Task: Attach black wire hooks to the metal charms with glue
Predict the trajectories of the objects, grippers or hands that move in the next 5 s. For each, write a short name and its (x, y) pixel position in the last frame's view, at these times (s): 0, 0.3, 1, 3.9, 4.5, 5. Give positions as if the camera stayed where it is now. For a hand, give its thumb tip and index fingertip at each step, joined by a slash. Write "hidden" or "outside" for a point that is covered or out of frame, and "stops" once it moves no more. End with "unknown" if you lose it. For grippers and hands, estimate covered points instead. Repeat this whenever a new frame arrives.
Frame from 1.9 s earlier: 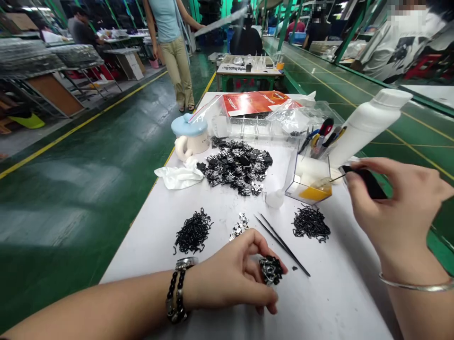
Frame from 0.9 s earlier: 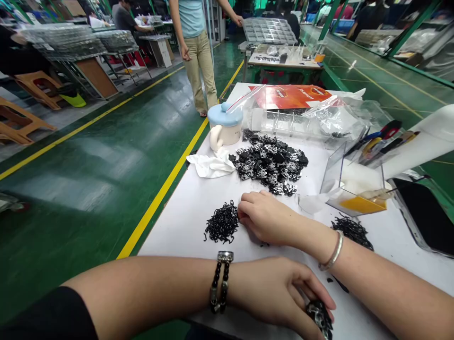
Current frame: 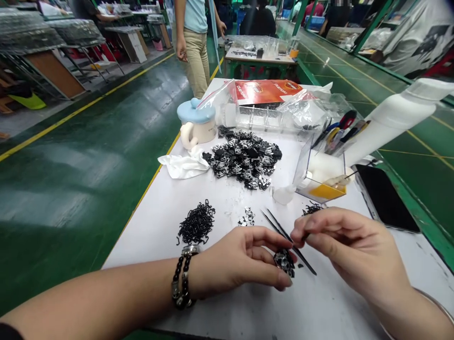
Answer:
black and silver metal charm: (284, 263) (286, 262) (286, 264) (299, 290) (293, 273) (288, 260)
black wire hook: (302, 237) (289, 250) (285, 254) hidden hidden hidden
left hand: (295, 291)/(293, 251) (294, 292)/(287, 249) (295, 292)/(286, 253) (303, 322)/(298, 276) (296, 296)/(296, 257) (291, 273)/(294, 248)
right hand: (305, 235)/(309, 231) (289, 253)/(295, 253) (290, 253)/(290, 254) (340, 235)/(339, 241) (313, 275)/(323, 260) (307, 267)/(303, 254)

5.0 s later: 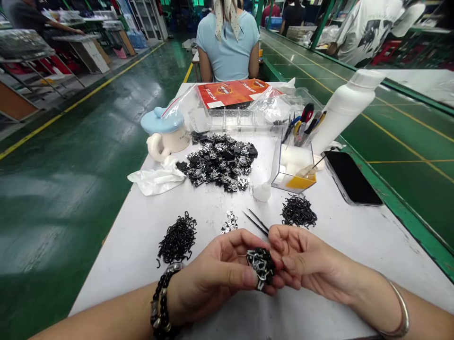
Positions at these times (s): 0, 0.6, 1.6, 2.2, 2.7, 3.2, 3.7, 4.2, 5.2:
black and silver metal charm: (260, 266) (254, 252) (260, 255) (259, 249) (261, 252) (260, 252) (261, 254) (259, 249) (265, 274)
left hand: (262, 281)/(267, 251) (258, 264)/(262, 244) (265, 265)/(260, 245) (264, 255)/(259, 241) (266, 260)/(260, 245) (266, 259)/(258, 244) (265, 260)/(258, 245) (262, 254)/(255, 239) (250, 278)/(277, 271)
right hand: (282, 267)/(282, 251) (278, 256)/(274, 251) (285, 260)/(276, 259) (281, 260)/(270, 254) (282, 262)/(270, 257) (283, 265)/(270, 257) (282, 265)/(269, 257) (286, 265)/(266, 246) (272, 274)/(259, 258)

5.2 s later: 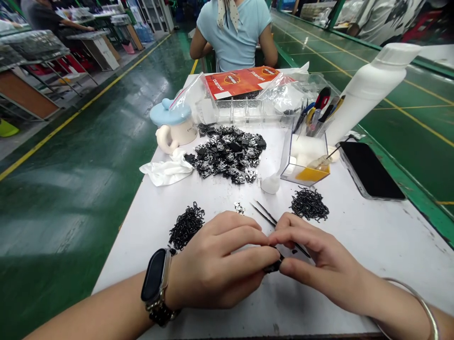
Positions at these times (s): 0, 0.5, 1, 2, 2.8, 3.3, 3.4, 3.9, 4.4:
black and silver metal charm: (273, 263) (271, 251) (271, 244) (273, 248) (262, 244) (263, 247) (264, 248) (267, 251) (267, 251)
small translucent glue bottle: (270, 183) (270, 183) (270, 183) (270, 183) (272, 186) (312, 180) (322, 190) (324, 227) (326, 228)
left hand: (258, 266)/(285, 261) (260, 261)/(275, 253) (268, 264)/(277, 253) (277, 250)/(266, 241) (269, 244)/(255, 238) (271, 249)/(258, 241) (272, 250)/(258, 241) stops
right hand: (280, 264)/(266, 247) (273, 262)/(261, 238) (269, 255)/(260, 235) (266, 263)/(262, 235) (269, 195)/(278, 182) (314, 172)/(314, 188) (326, 181)/(322, 190) (306, 225)/(316, 232) (310, 229)/(317, 235)

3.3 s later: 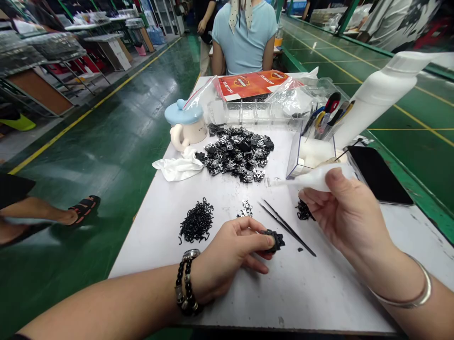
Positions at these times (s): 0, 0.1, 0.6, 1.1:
small translucent glue bottle: (323, 178) (332, 187) (335, 218) (337, 219)
right hand: (325, 170)/(323, 186) (336, 178)/(332, 188) (317, 218)/(326, 225) (321, 221)/(327, 227)

